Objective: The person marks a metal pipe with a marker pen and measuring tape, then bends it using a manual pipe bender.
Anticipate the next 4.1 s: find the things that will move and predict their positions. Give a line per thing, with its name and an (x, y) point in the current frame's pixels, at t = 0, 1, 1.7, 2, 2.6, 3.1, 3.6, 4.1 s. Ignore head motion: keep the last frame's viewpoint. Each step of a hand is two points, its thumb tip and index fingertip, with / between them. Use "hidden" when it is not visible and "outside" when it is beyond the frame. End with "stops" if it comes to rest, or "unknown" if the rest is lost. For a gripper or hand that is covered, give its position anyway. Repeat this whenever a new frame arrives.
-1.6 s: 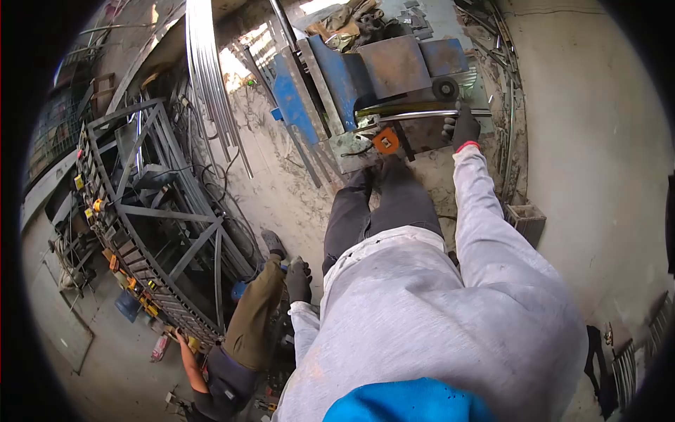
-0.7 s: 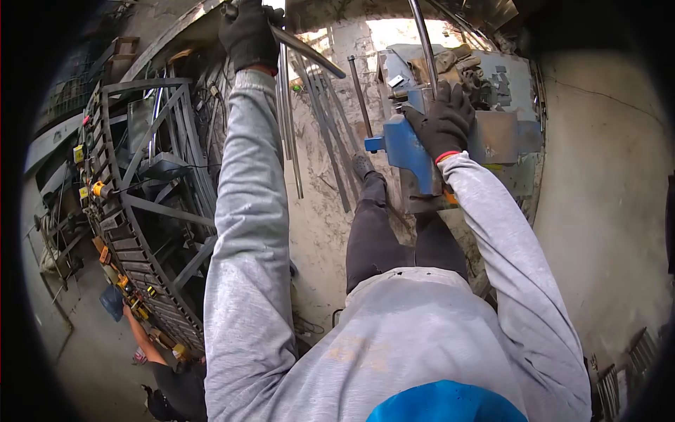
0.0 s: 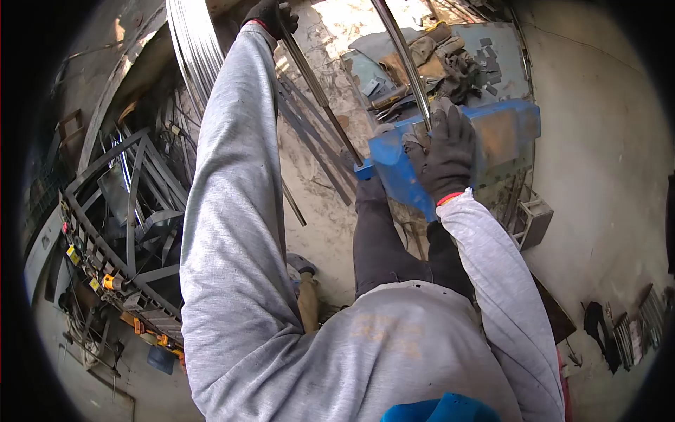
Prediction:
short steel pipe: (298, 58) (303, 77) (407, 335) (406, 308) (413, 321) (403, 298) (398, 266) (397, 253)
dark vise handle rod: (337, 129) (353, 151) (405, 313) (407, 284) (431, 282) (410, 249) (384, 227) (382, 233)
left hand: outside/(280, 3) outside (399, 342)/(392, 343) (410, 340)/(388, 320) (422, 334)/(415, 332) (423, 317)/(418, 323) (411, 282)/(407, 283) (409, 270)/(403, 270)
right hand: (411, 140)/(440, 106) (412, 141)/(447, 110) (411, 141)/(452, 113) (411, 150)/(456, 101) (427, 190)/(462, 144) (424, 188)/(456, 141) (422, 184)/(457, 137) (421, 182)/(458, 141)

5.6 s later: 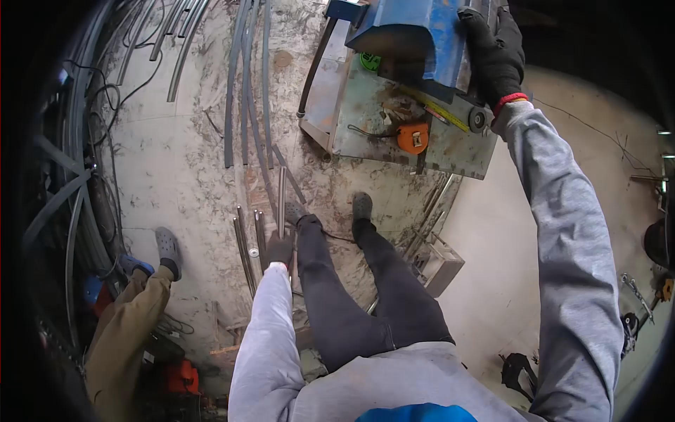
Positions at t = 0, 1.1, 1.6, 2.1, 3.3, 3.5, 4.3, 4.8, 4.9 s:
short steel pipe: (282, 211) hidden outside hidden hidden hidden (537, 136) (495, 99) (481, 102)
dark vise handle rod: (315, 65) (315, 65) (302, 83) hidden outside outside hidden (622, 67) (620, 61)
right hand: (467, 16)/(495, 8) (326, 121)/(308, 117) (310, 110)/(303, 108) unknown

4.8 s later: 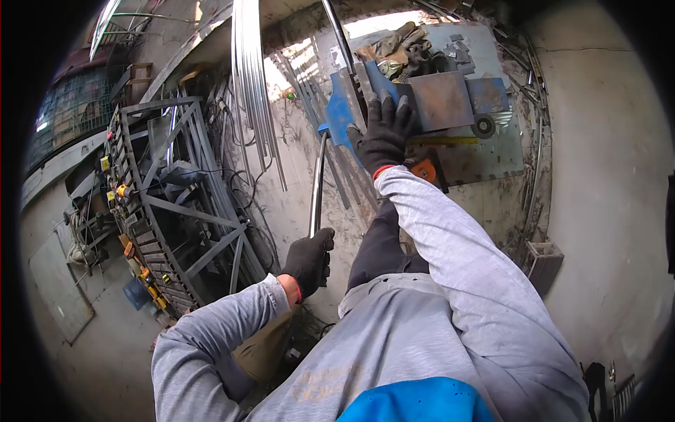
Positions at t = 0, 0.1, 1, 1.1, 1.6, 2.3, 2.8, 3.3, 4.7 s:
short steel pipe: (315, 209) (316, 210) (354, 221) (357, 218) (366, 200) (371, 181) (355, 261) (277, 187) (286, 62)
dark vise handle rod: (321, 157) (320, 153) (318, 173) (319, 173) (330, 168) (341, 150) (343, 159) (343, 159) (332, 116)
left hand: (330, 236)/(328, 249) (333, 239)/(328, 250) (362, 243)/(362, 246) (364, 240)/(362, 242) (372, 220)/(370, 221) (376, 199)/(376, 202) (368, 280)/(364, 272) (280, 187)/(275, 180) (263, 9)/(272, 16)

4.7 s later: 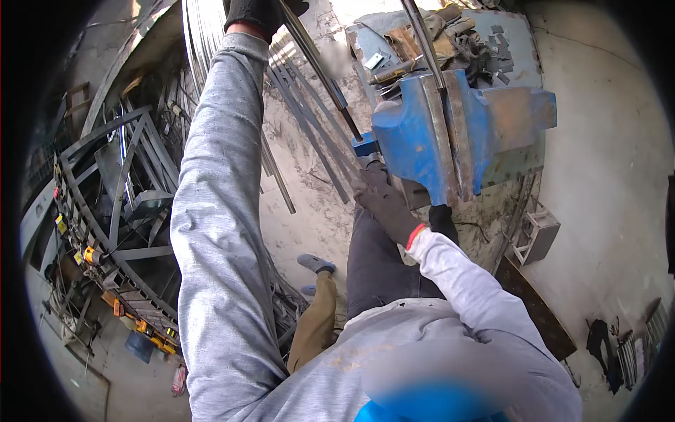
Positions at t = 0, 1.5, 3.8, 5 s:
short steel pipe: (308, 51) (384, 242) (393, 290) (365, 261)
dark vise handle rod: (347, 116) (355, 151) hidden (340, 179)
left hand: outside (253, 249)/(308, 230) (407, 341)/(393, 331) (388, 317)/(388, 314)
right hand: (367, 200)/(360, 181) (424, 123)/(465, 81) (430, 135)/(468, 87) (430, 128)/(470, 87)

